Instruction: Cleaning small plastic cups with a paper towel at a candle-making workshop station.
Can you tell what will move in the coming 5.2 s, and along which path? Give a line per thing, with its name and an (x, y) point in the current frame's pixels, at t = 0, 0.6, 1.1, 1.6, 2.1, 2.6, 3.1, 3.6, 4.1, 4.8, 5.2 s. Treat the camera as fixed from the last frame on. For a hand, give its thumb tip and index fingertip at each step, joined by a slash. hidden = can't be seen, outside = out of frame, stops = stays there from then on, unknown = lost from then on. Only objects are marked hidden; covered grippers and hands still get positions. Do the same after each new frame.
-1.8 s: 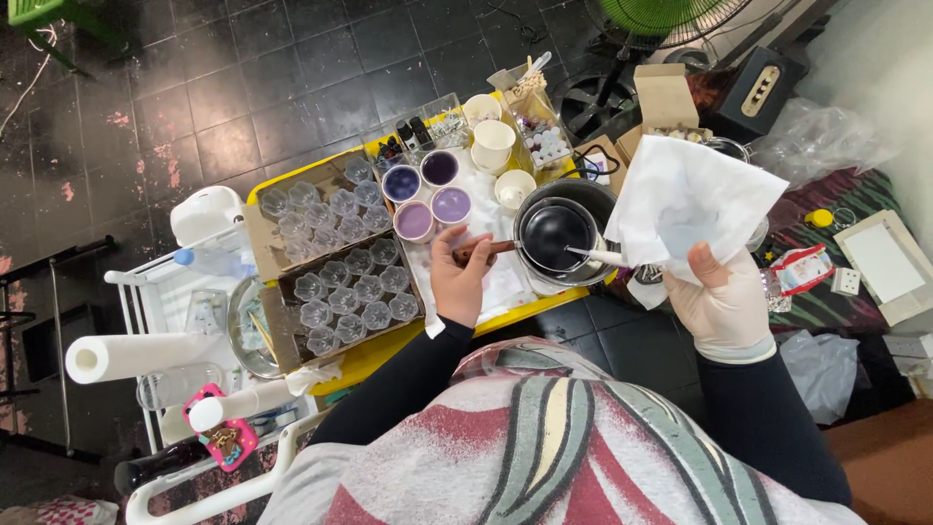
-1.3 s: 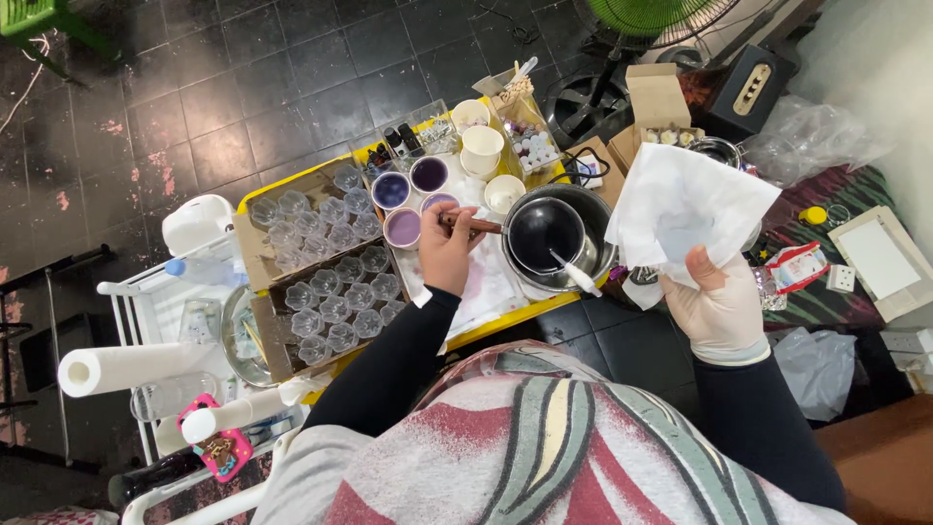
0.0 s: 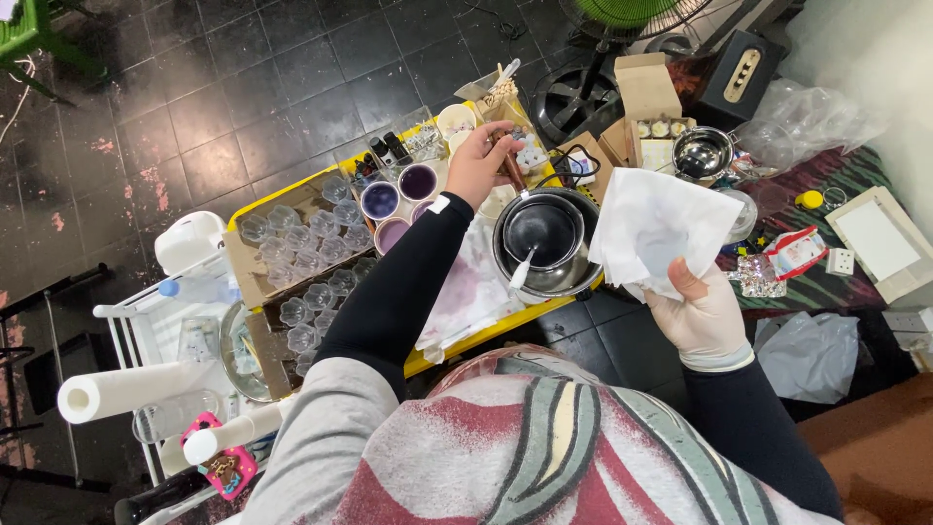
white paper towel: (662, 227) (633, 228) (516, 260) (465, 288) (358, 342) (407, 300) (430, 299) (434, 297) (438, 300) (419, 269) (383, 294)
small clear plastic cup: (659, 249) (635, 250) (511, 277) (408, 325) (339, 287) (291, 261) (308, 201) hidden hidden (286, 220) (286, 220)
small clear plastic cup: (337, 190) (337, 190) (337, 190) (337, 190) (337, 190) (337, 190) (337, 190) (337, 190) (335, 183) (376, 279) (370, 323)
left hand: (506, 141)/(510, 126) (483, 151)/(461, 124) (516, 308)/(484, 253) (450, 333)/(406, 295) (327, 333)/(364, 311) (326, 262)/(299, 235) (333, 207)/(300, 184) (334, 204)/(285, 173) (353, 198)/(320, 182) (374, 280)/(364, 256) (401, 341)/(365, 280)
right hand: (682, 259)/(664, 214) (666, 253)/(636, 202) (557, 272)/(515, 237) (471, 294)/(468, 274) (401, 372)/(358, 352) (424, 309)/(414, 295) (451, 304)/(441, 290) (454, 302)/(442, 288) (458, 306)/(445, 303) (440, 290)/(431, 265) (407, 329)/(392, 291)

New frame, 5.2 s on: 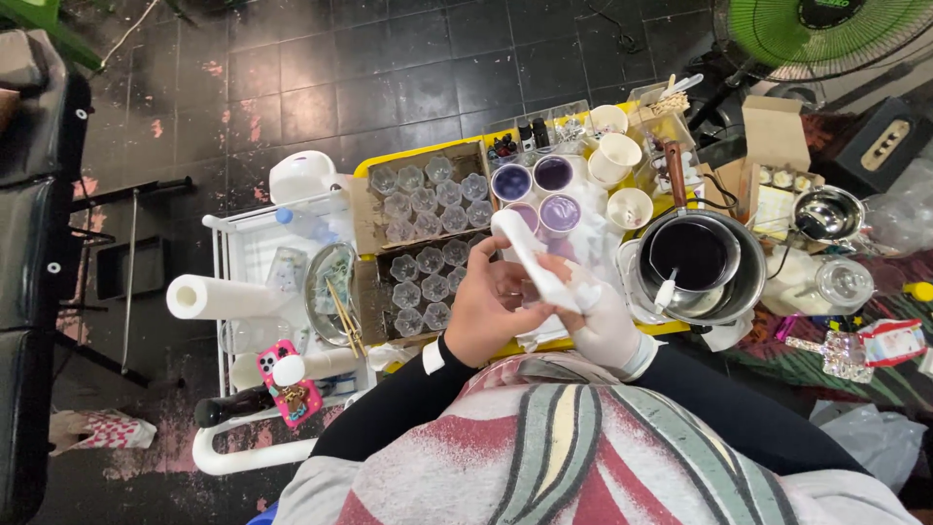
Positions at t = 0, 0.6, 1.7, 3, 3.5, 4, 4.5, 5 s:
white paper towel: (534, 260) (554, 274) (555, 267) (570, 297) (574, 269) (575, 257) (565, 261) (580, 253)
small clear plastic cup: (520, 284) (558, 309) (560, 310) (548, 310) (518, 287) (553, 274) (537, 270) (551, 281)
left hand: (545, 309)/(512, 242) (566, 334)/(534, 263) (555, 339)/(533, 273) (553, 335)/(539, 292) (535, 310)/(496, 232) (547, 302)/(524, 227) (546, 297)/(520, 239) (546, 313)/(526, 241)
right hand: (553, 299)/(541, 259) (606, 295)/(548, 271) (607, 295)/(557, 264) (581, 310)/(562, 265) (602, 280)/(577, 246) (566, 298)/(570, 253) (560, 309)/(555, 266) (560, 318)/(567, 279)

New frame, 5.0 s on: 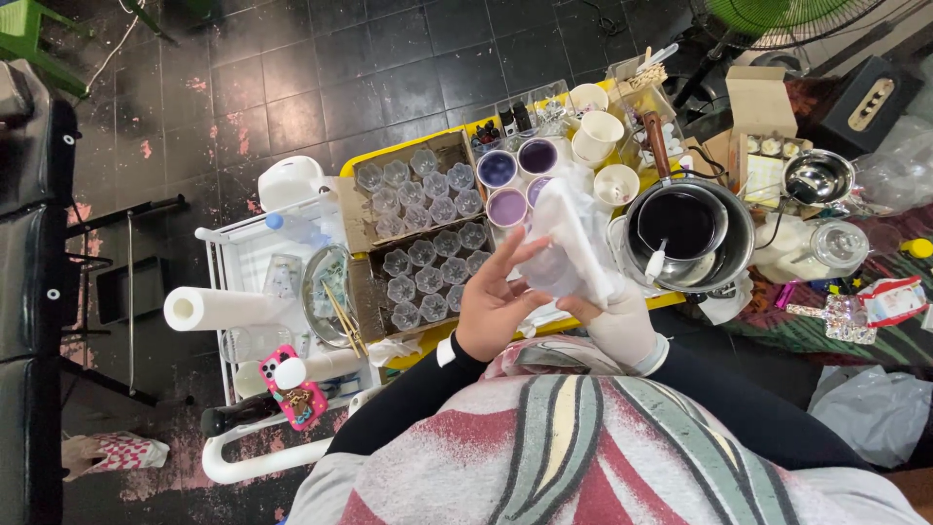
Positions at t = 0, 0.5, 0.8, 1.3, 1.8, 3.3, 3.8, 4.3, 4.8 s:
white paper towel: (573, 238) (572, 254) (540, 259) (550, 280) (539, 259) (474, 318) (480, 316) (521, 269) (564, 260)
small clear plastic cup: (545, 267) (544, 272) (520, 285) hidden hidden (433, 295) (425, 301) (462, 304) (509, 290)
left hand: (543, 299)/(518, 229) (547, 301)/(525, 240) (547, 296)/(537, 250) (537, 301)/(539, 258) (536, 296)/(532, 248) (454, 306)/(429, 282) (443, 308)/(419, 287) (474, 323)/(459, 281) (530, 312)/(511, 268)
right hand: (558, 304)/(562, 264) (563, 286)/(567, 246) (551, 307)/(541, 268) (553, 325)/(540, 299) (548, 301)/(531, 271) (506, 350)/(481, 326) (515, 323)/(486, 312) (534, 287)/(514, 265) (564, 283)/(550, 263)

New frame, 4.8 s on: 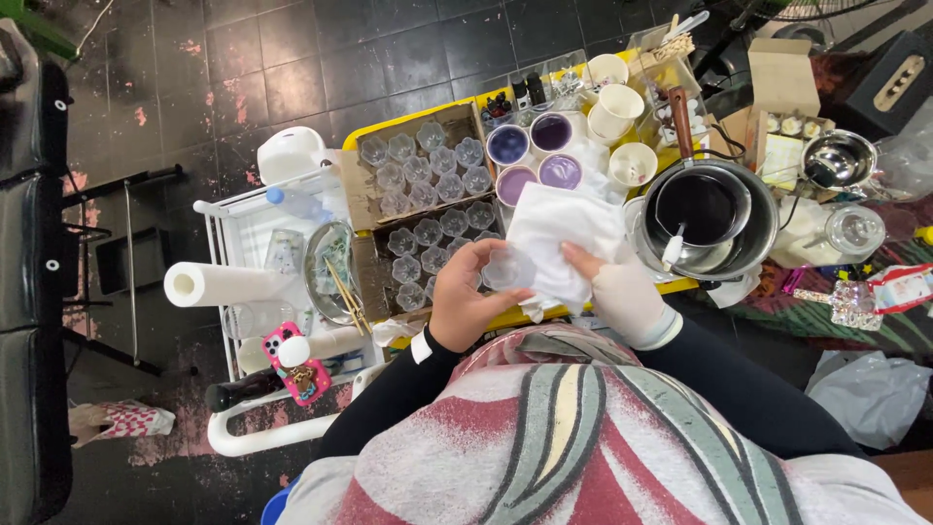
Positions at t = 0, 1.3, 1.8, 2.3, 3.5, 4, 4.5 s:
white paper towel: (564, 241) (549, 264) (560, 267) (566, 263) (554, 266) (518, 258) (558, 244)
small clear plastic cup: (506, 270) (491, 218) (450, 122) (460, 122) stops
small clear plastic cup: (468, 152) (468, 152) (468, 152) (468, 152) (451, 154) (499, 257) (520, 254)
left hand: (527, 293)/(509, 247) (502, 241)/(493, 199) (464, 137)/(441, 116) (478, 146)/(443, 136) (470, 161)/(439, 152) (512, 270)/(506, 237) (516, 281)/(510, 234)
right hand: (563, 264)/(549, 243) (573, 243)/(556, 249) (565, 258)/(554, 251) (569, 254)/(556, 246) (558, 260)/(544, 266) (533, 279)/(494, 223) (561, 255)/(539, 231)

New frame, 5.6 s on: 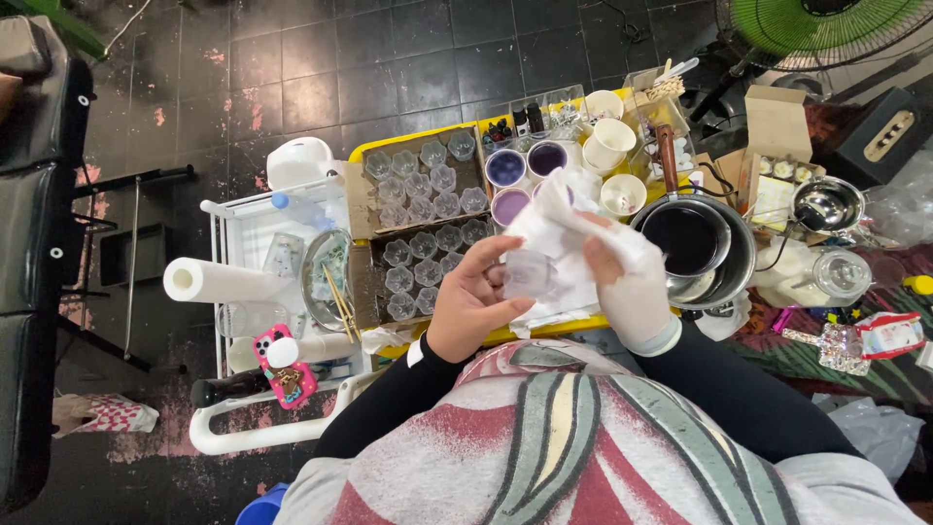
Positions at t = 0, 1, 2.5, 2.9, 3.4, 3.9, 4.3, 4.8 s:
white paper towel: (566, 238) (538, 269) (551, 252) (589, 242) (549, 259) (554, 266) (560, 249) (547, 273)
left hand: (527, 303)/(519, 241) (540, 307)/(541, 258) (545, 280)/(527, 221) (519, 284)/(538, 237) (538, 290)/(542, 250) (533, 292)/(539, 249) (536, 297)/(537, 247) (523, 281)/(525, 243)
right hand: (580, 246)/(577, 219) (547, 312)/(535, 269) (540, 289)/(545, 241) (604, 256)/(583, 235) (551, 304)/(541, 263) (557, 305)/(546, 276) (591, 254)/(565, 240) (551, 327)/(536, 294)

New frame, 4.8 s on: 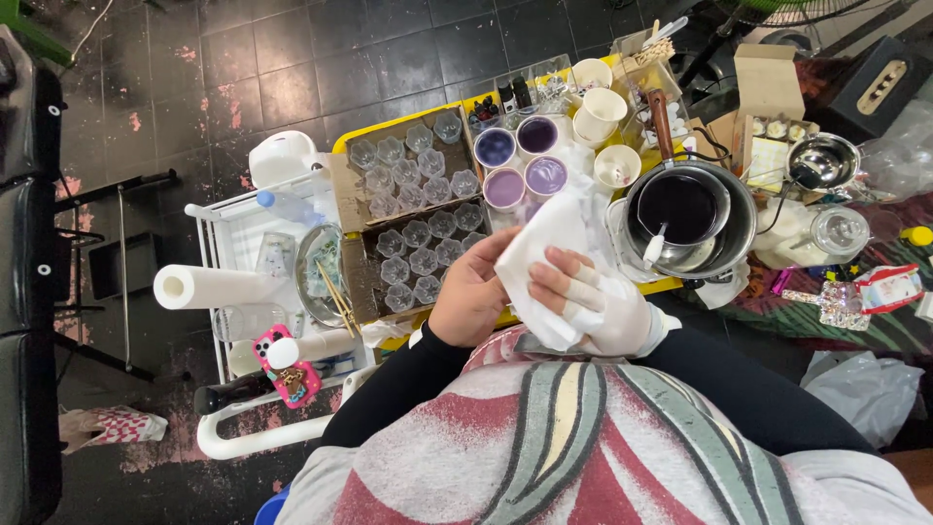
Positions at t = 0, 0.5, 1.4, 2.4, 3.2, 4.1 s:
white paper towel: (544, 264) (531, 258) (551, 269) (523, 242) (546, 260) (541, 267)
small clear plastic cup: hidden hidden (536, 290) (485, 236) (460, 145) (457, 148)
left hand: (519, 273)/(519, 234) (532, 288)/(531, 247) (568, 324)/(544, 264) (502, 253)/(476, 205) (473, 158)/(443, 130) (449, 170)/(412, 141)
right hand: (550, 319)/(533, 287) (537, 304)/(524, 258) (582, 253)/(529, 260) (536, 277)/(516, 263) (576, 250)/(548, 243) (570, 256)/(547, 260)

